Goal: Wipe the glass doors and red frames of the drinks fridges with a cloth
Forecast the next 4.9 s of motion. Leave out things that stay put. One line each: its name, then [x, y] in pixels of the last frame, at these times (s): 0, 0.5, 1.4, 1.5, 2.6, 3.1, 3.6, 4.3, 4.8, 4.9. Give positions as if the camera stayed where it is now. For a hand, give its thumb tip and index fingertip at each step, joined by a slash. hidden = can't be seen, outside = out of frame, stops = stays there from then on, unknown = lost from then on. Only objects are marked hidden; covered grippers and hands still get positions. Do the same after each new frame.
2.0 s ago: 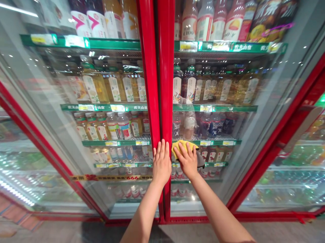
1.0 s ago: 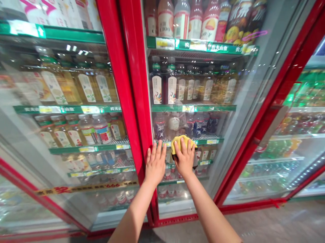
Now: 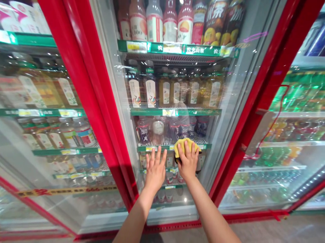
yellow and grey cleaning cloth: [186, 150] [197, 149] [218, 148] [223, 143] [235, 125] [236, 121] [228, 123] [211, 138] [203, 136] [207, 141]
left hand: [162, 165]/[167, 150] [168, 165]/[174, 150] [186, 163]/[188, 148] [187, 162]/[191, 147] [203, 153]/[211, 139] [194, 153]/[201, 139] [191, 155]/[196, 141] [184, 156]/[189, 142] [173, 156]/[177, 142] [170, 156]/[173, 142]
right hand: [181, 158]/[179, 144] [192, 156]/[191, 142] [213, 155]/[217, 140] [216, 151]/[216, 136] [230, 134]/[235, 118] [227, 130]/[235, 113] [219, 132]/[221, 115] [203, 145]/[199, 132] [194, 144]/[191, 130] [199, 147]/[195, 134]

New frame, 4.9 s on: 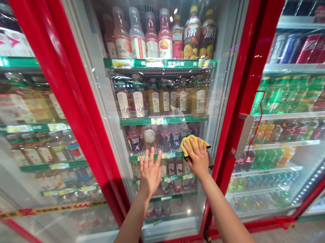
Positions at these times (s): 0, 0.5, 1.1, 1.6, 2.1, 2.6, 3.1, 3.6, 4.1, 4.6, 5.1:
yellow and grey cleaning cloth: [194, 148] [184, 150] [176, 151] [162, 149] [146, 152] [131, 154] [126, 149] [119, 155] [109, 126] [100, 104] [126, 146]
left hand: [159, 166]/[161, 151] [149, 170]/[151, 155] [138, 173]/[143, 157] [131, 174]/[133, 156] [118, 177]/[115, 161] [108, 180]/[105, 164] [106, 182]/[104, 165] [101, 184]/[92, 168] [103, 169]/[96, 153] [105, 162]/[93, 145] [99, 167]/[89, 151]
right hand: [188, 155]/[182, 142] [177, 156]/[170, 145] [170, 156]/[161, 147] [153, 154]/[145, 146] [139, 158]/[126, 152] [122, 162]/[109, 156] [117, 155]/[106, 150] [109, 165]/[95, 165] [99, 134]/[83, 131] [89, 114]/[75, 108] [119, 153]/[106, 149]

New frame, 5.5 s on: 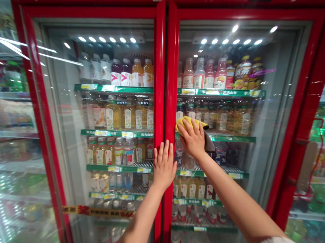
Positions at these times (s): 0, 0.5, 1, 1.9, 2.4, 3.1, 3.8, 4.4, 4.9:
yellow and grey cleaning cloth: [193, 128] [198, 131] [213, 133] [233, 130] [249, 130] [267, 143] [282, 135] [288, 125] [289, 127]
left hand: [174, 160]/[172, 144] [177, 156]/[175, 140] [182, 153]/[181, 138] [204, 152]/[207, 137] [216, 152]/[221, 138] [231, 155]/[239, 141] [242, 157]/[253, 142] [255, 156]/[264, 142] [259, 157]/[269, 142]
right hand: [181, 136]/[177, 126] [186, 138]/[183, 128] [200, 139]/[200, 128] [221, 137]/[220, 126] [236, 135]/[238, 123] [256, 145]/[262, 133] [275, 140]/[280, 127] [281, 130]/[285, 117] [280, 133]/[284, 121]

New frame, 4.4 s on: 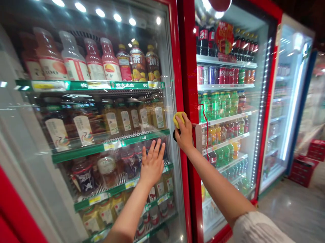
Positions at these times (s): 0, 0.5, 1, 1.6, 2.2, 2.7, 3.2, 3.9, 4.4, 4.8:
yellow and grey cleaning cloth: [180, 123] [181, 125] [180, 144] [172, 105] [168, 122] [160, 114] [150, 118] [143, 125] [128, 131] [90, 139]
left hand: [163, 160]/[165, 144] [167, 159]/[169, 143] [168, 161]/[168, 145] [159, 146]/[158, 129] [148, 148]/[147, 130] [140, 151]/[137, 134] [130, 154]/[127, 136] [106, 165]/[103, 144] [83, 175]/[80, 153] [61, 185]/[57, 162]
right hand: [177, 128]/[175, 116] [178, 131]/[175, 120] [179, 153]/[174, 142] [166, 112]/[161, 101] [162, 130]/[154, 123] [152, 123]/[143, 115] [139, 128]/[131, 120] [132, 135]/[122, 131] [116, 143]/[104, 140] [72, 156]/[55, 151]

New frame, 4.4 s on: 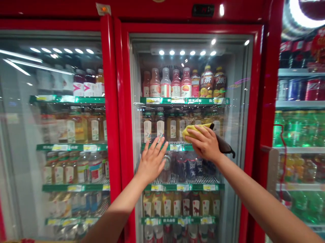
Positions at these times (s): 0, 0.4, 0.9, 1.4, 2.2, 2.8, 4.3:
yellow and grey cleaning cloth: [202, 134] [176, 134] [162, 130] [147, 127] [145, 127] [142, 144] [149, 130]
left hand: [166, 159]/[169, 143] [154, 161]/[157, 145] [144, 160]/[147, 145] [131, 164]/[132, 147] [130, 169]/[125, 151] [124, 174]/[120, 156] [129, 168]/[122, 150]
right hand: [191, 142]/[183, 138] [165, 144]/[158, 138] [150, 140]/[143, 133] [135, 135]/[127, 128] [131, 138]/[124, 135] [134, 155]/[121, 154] [139, 141]/[128, 132]

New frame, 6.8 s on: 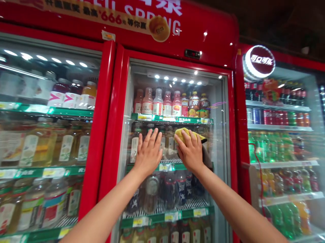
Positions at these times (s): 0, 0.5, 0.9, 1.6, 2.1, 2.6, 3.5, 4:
yellow and grey cleaning cloth: [191, 139] [196, 134] [207, 142] [221, 126] [230, 124] [230, 118] [227, 116] [223, 114]
left hand: [161, 149]/[163, 132] [171, 153]/[172, 136] [176, 156]/[178, 139] [194, 155]/[200, 139] [208, 154]/[215, 138] [216, 151]/[222, 137] [208, 150]/[213, 135] [200, 148]/[204, 133]
right hand: [179, 146]/[175, 135] [187, 140]/[182, 131] [199, 146]/[195, 137] [214, 132]/[210, 122] [227, 130]/[226, 118] [227, 123]/[226, 112] [221, 120]/[218, 112] [216, 118]/[212, 110]

